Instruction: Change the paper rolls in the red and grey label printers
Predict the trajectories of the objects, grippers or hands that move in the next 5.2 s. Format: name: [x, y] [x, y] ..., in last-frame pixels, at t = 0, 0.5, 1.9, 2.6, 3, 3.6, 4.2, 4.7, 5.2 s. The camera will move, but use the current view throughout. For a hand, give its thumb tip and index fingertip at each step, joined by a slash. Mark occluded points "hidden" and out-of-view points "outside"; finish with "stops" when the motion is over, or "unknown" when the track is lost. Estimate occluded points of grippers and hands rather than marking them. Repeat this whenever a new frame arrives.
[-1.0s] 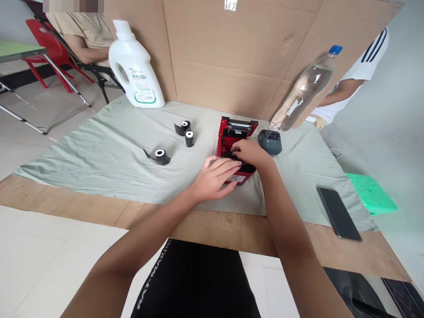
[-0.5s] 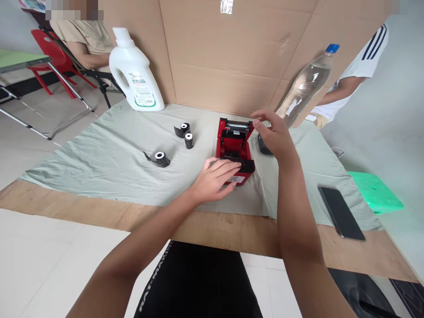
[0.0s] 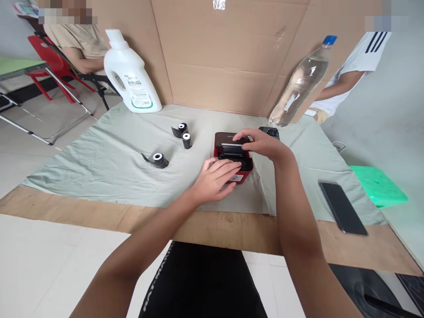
red label printer: [233, 157] [233, 159] [232, 159] [231, 160] [234, 144] [231, 124] stops
grey label printer: [270, 133] [270, 133] [270, 133] [270, 133] [270, 133] [264, 133] [243, 154] [237, 166] [236, 167]
left hand: [233, 181]/[242, 168] [233, 156]/[248, 153] [215, 151]/[217, 137] [216, 152]/[218, 138] [219, 135]/[223, 127] [214, 126]/[219, 122] [220, 171]/[226, 155] [220, 174]/[226, 162] [221, 174]/[226, 162]
right hand: [242, 147]/[235, 144] [243, 153]/[231, 145] [242, 156]/[239, 137] [240, 153]/[237, 143] [234, 158]/[245, 131] [250, 132]/[267, 119] [234, 164]/[257, 149] [227, 175]/[251, 161] [225, 175]/[249, 162]

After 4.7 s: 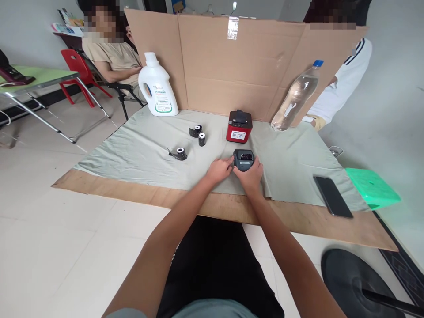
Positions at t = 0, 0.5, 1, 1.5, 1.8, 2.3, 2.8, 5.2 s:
black paper roll: [197, 130] [197, 130] [197, 130] [197, 130] [197, 130] [197, 130] [197, 130] [194, 122]
thin black paper roll: hidden hidden hidden hidden hidden [241, 156] [231, 149] [213, 135]
left hand: [230, 167]/[234, 158] [230, 167]/[234, 158] [235, 160]/[238, 156] [238, 164]/[244, 159] [238, 165]/[243, 160] [237, 165]/[241, 162] [230, 151]/[227, 147] [232, 158]/[231, 159]
right hand: [235, 168]/[255, 157] [234, 168]/[253, 158] [250, 158]/[252, 154] [251, 135]/[248, 145] [251, 146]/[252, 150] [246, 159]/[243, 155] [235, 154]/[232, 150] [194, 124]/[195, 121]

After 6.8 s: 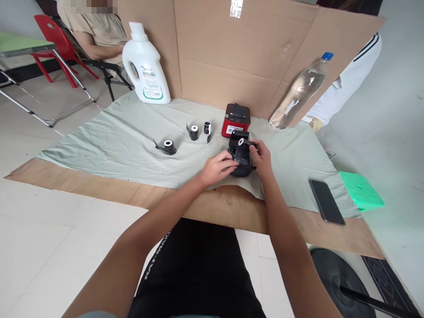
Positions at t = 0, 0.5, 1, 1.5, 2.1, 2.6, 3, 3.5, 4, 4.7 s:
grey label printer: [240, 161] [240, 161] [240, 161] [239, 158] [241, 161] [240, 160] [238, 155] [266, 132] [262, 132] [267, 134]
black paper roll: [243, 146] [239, 151] [239, 151] [239, 154] hidden hidden hidden hidden hidden hidden
left hand: [235, 165]/[238, 165] [235, 169]/[238, 169] [236, 168]/[238, 169] [237, 168]/[240, 168] [232, 159]/[231, 140] [226, 162]/[233, 148] [223, 164]/[223, 147] [243, 196]/[252, 181] [243, 197]/[251, 182] [244, 206]/[254, 189]
right hand: [250, 145]/[248, 143] [242, 150]/[240, 147] [241, 153]/[239, 152] [244, 135]/[240, 132] [243, 154]/[243, 148] [243, 156]/[242, 152] [228, 168]/[251, 145] [260, 139]/[284, 123] [258, 136]/[279, 125] [246, 148]/[247, 140]

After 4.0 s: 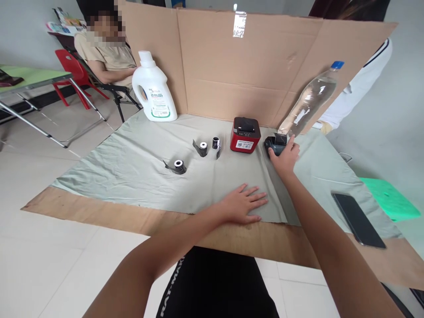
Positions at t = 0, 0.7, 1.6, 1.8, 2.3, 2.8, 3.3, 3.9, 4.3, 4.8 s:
red label printer: [245, 135] [245, 135] [248, 136] [251, 142] [249, 169] [250, 169] [249, 169] [248, 165] stops
left hand: [262, 220]/[268, 200] [265, 231]/[273, 209] [243, 146]/[236, 127] [243, 157]/[238, 132] [234, 191]/[232, 163] [230, 184]/[233, 168] [229, 186]/[235, 170] [230, 187]/[234, 168] [238, 183]/[237, 166] [244, 185]/[244, 174]
right hand: [270, 149]/[291, 136] [257, 162]/[258, 153] [246, 144]/[257, 131] [250, 152]/[264, 136] [249, 184]/[266, 164] [253, 183]/[264, 165] [270, 166]/[260, 160] [274, 128]/[275, 134] [266, 130]/[273, 149] [253, 159]/[245, 158]

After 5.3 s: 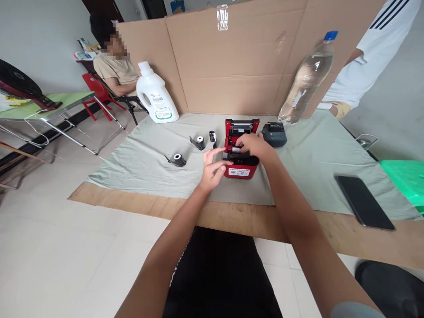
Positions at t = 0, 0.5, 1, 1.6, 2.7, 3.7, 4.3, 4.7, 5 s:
black paper roll: [200, 142] [200, 142] [200, 142] [200, 142] [200, 142] [199, 142] [217, 140] [236, 144] [237, 146]
black paper roll: [237, 150] [222, 147] [213, 147] [212, 147] [194, 135] [187, 151] stops
left hand: [225, 166]/[232, 165] [210, 154]/[214, 149] [207, 150]/[210, 146] [209, 151]/[208, 144] [217, 154]/[214, 153] [214, 160]/[216, 156] [212, 152]/[214, 153] [230, 167]/[231, 157] [231, 166]/[232, 158]
right hand: [230, 149]/[230, 147] [226, 151]/[217, 151] [218, 150]/[214, 148] [217, 149]/[212, 147] [192, 136]/[191, 133] [201, 141]/[202, 141] [228, 143]/[227, 135] [244, 147]/[244, 142] [246, 148]/[245, 144]

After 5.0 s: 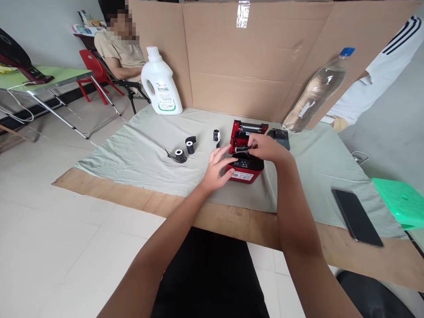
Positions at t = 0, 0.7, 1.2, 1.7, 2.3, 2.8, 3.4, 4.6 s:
left hand: [235, 169]/[237, 161] [236, 172]/[240, 164] [236, 172]/[240, 164] [236, 172]/[240, 164] [235, 172]/[240, 165] [236, 172]/[240, 164] [237, 164]/[242, 158] [242, 148]/[240, 128]
right hand: [251, 152]/[251, 148] [251, 151]/[245, 145] [247, 152]/[244, 150] [254, 155]/[242, 146] [253, 152]/[243, 149] [245, 156]/[242, 155] [265, 133]/[259, 137] [258, 153]/[257, 137]

